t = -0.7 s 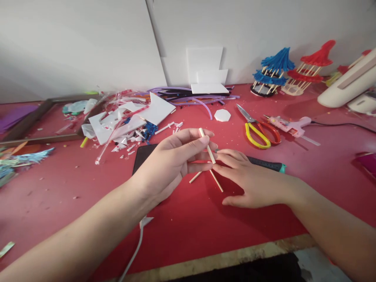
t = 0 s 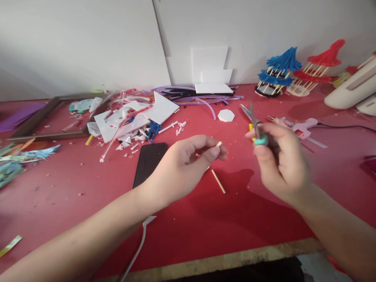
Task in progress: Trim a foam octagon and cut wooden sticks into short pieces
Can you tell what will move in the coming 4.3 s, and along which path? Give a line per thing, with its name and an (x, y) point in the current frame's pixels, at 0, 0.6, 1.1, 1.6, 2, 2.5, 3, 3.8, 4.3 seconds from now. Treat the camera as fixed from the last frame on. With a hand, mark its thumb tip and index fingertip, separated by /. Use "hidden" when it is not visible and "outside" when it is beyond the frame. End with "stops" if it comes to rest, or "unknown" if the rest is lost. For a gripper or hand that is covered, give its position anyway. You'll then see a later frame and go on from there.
utility knife with green and black handle: (258, 136) (243, 170) (242, 173) (245, 165) (250, 161) (242, 165) (242, 168) (241, 171) (255, 132)
short wooden stick: (216, 149) (228, 163) (226, 166) (217, 159) (223, 157) (226, 159) (227, 161) (227, 165) (226, 154)
left hand: (222, 150)/(224, 158) (210, 167)/(233, 171) (202, 172)/(231, 178) (206, 166)/(227, 174) (220, 160)/(232, 165) (211, 163)/(232, 164) (211, 164)/(232, 166) (211, 166)/(233, 171) (220, 154)/(228, 160)
right hand: (254, 149)/(253, 132) (238, 178)/(241, 179) (238, 182)/(243, 183) (239, 164)/(242, 165) (241, 166)/(238, 166) (233, 173)/(243, 178) (235, 177)/(244, 180) (234, 183)/(245, 183) (249, 137)/(253, 147)

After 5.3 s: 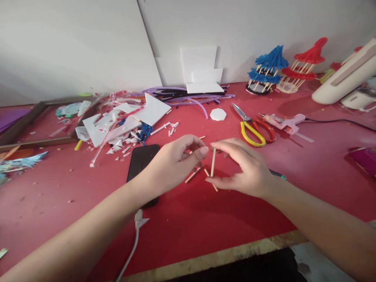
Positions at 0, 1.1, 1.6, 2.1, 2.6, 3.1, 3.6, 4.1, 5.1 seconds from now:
utility knife with green and black handle: (275, 173) (275, 173) (275, 173) (275, 173) (275, 173) (275, 173) (275, 173) (275, 173) (225, 163)
short wooden stick: (213, 162) (216, 161) (219, 167) (218, 169) (221, 170) (221, 171) (220, 170) (216, 180) (216, 180)
short wooden stick: hidden (210, 161) (216, 167) (215, 169) (217, 170) (217, 171) (207, 153) (200, 149) (212, 155)
left hand: (208, 152)/(204, 155) (214, 163)/(214, 158) (221, 169)/(219, 168) (225, 171)/(220, 170) (227, 174)/(223, 170) (226, 175)/(224, 174) (215, 155)/(211, 153) (207, 144)/(207, 149) (197, 162)/(213, 162)
right hand: (208, 179)/(209, 147) (212, 182)/(213, 142) (215, 189)/(212, 148) (218, 194)/(217, 143) (219, 191)/(217, 148) (218, 192)/(215, 150) (218, 191)/(213, 153) (224, 184)/(210, 166) (221, 171)/(224, 170)

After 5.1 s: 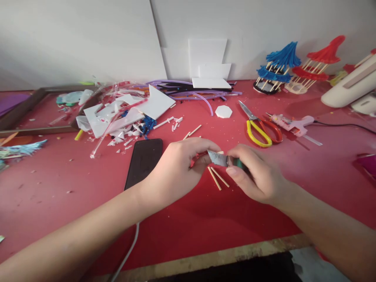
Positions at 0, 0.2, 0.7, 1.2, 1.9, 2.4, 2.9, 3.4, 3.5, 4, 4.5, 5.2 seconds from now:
utility knife with green and black handle: (231, 161) (232, 163) (236, 167) (235, 161) (243, 158) (238, 167) (237, 146) (244, 167) (247, 169) (226, 182) (232, 163) (232, 164)
short wooden stick: (219, 153) (220, 155) (223, 160) (217, 154) (224, 158) (225, 160) (228, 175) (225, 163) (224, 163) (214, 148) (222, 156) (223, 157)
left hand: (202, 159)/(219, 159) (205, 162)/(221, 160) (207, 161)/(226, 167) (205, 157)/(222, 162) (209, 162)/(224, 173) (198, 168)/(227, 172) (204, 170)/(229, 185) (218, 164)/(222, 172) (221, 163)/(221, 159) (221, 152)/(222, 155) (209, 160)/(223, 161) (208, 161)/(223, 161)
right hand: (227, 169)/(230, 168) (226, 171)/(231, 171) (230, 175)/(237, 178) (230, 168)/(239, 174) (242, 161)/(245, 168) (232, 177)/(240, 180) (237, 151)/(244, 161) (228, 168)/(234, 171) (230, 166)/(235, 170) (218, 197)/(219, 180) (229, 170)/(235, 176) (228, 171)/(235, 179)

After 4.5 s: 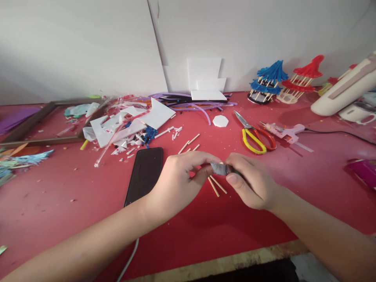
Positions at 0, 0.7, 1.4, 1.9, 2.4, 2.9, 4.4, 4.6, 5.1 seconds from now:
utility knife with green and black handle: (229, 169) (228, 170) (250, 132) (230, 177) stops
short wooden stick: (219, 163) (220, 164) (228, 186) (221, 168) stops
left hand: (208, 167)/(220, 168) (207, 168)/(220, 168) (211, 174)/(225, 185) (205, 168)/(223, 176) (200, 172)/(223, 176) (199, 174)/(221, 177) (196, 177)/(219, 175) (196, 177)/(219, 176) (197, 172)/(219, 176)
right hand: (226, 176)/(232, 182) (225, 177)/(232, 185) (244, 147)/(248, 158) (226, 185)/(236, 188) (226, 186)/(238, 189) (227, 184)/(238, 187) (225, 183)/(235, 188) (225, 183)/(235, 188) (223, 186)/(234, 190)

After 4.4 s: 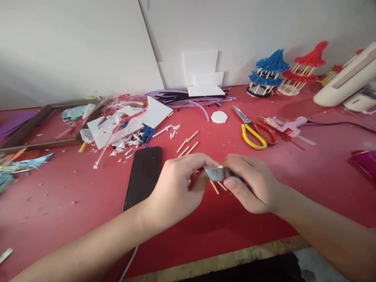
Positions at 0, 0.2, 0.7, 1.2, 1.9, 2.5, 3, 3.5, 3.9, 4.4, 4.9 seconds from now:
utility knife with green and black handle: (227, 173) (227, 173) (227, 175) (235, 148) (226, 167) (228, 163) (251, 170) (257, 181) (236, 168) (230, 174) (242, 139)
short wooden stick: (219, 167) (219, 167) (217, 169) (213, 155) (217, 161) (219, 174) (216, 160) (212, 170) (217, 160) (220, 167) (240, 199)
left hand: (194, 176)/(217, 174) (194, 176)/(217, 174) (194, 171)/(217, 175) (206, 157)/(213, 163) (197, 168)/(217, 167) (202, 176)/(224, 187) (216, 161)/(226, 171) (217, 160)/(222, 174) (214, 163)/(221, 168) (211, 167)/(222, 177) (220, 188)/(236, 206)
right hand: (223, 182)/(234, 186) (223, 182)/(233, 186) (221, 185)/(232, 188) (238, 149)/(240, 158) (223, 174)/(234, 179) (227, 162)/(240, 170) (228, 176)/(225, 159) (220, 183)/(218, 161) (239, 181)/(225, 170) (228, 182)/(233, 185) (240, 144)/(245, 157)

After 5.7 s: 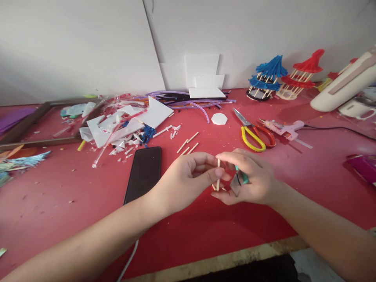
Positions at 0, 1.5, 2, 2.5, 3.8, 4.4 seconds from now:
utility knife with green and black handle: (241, 176) (235, 161) (240, 166) stops
short wooden stick: (219, 175) hidden (219, 174) (222, 168) stops
short wooden stick: (193, 148) hidden hidden (214, 163) (219, 167) (219, 166)
left hand: (230, 170)/(226, 173) (205, 154)/(207, 152) (215, 169)/(218, 159) (215, 161)/(219, 161) (230, 170)/(226, 170) (227, 169)/(224, 167)
right hand: (214, 191)/(217, 159) (214, 166)/(216, 145) (220, 164)/(220, 165) (224, 153)/(227, 154) (220, 194)/(219, 150) (219, 190)/(218, 149)

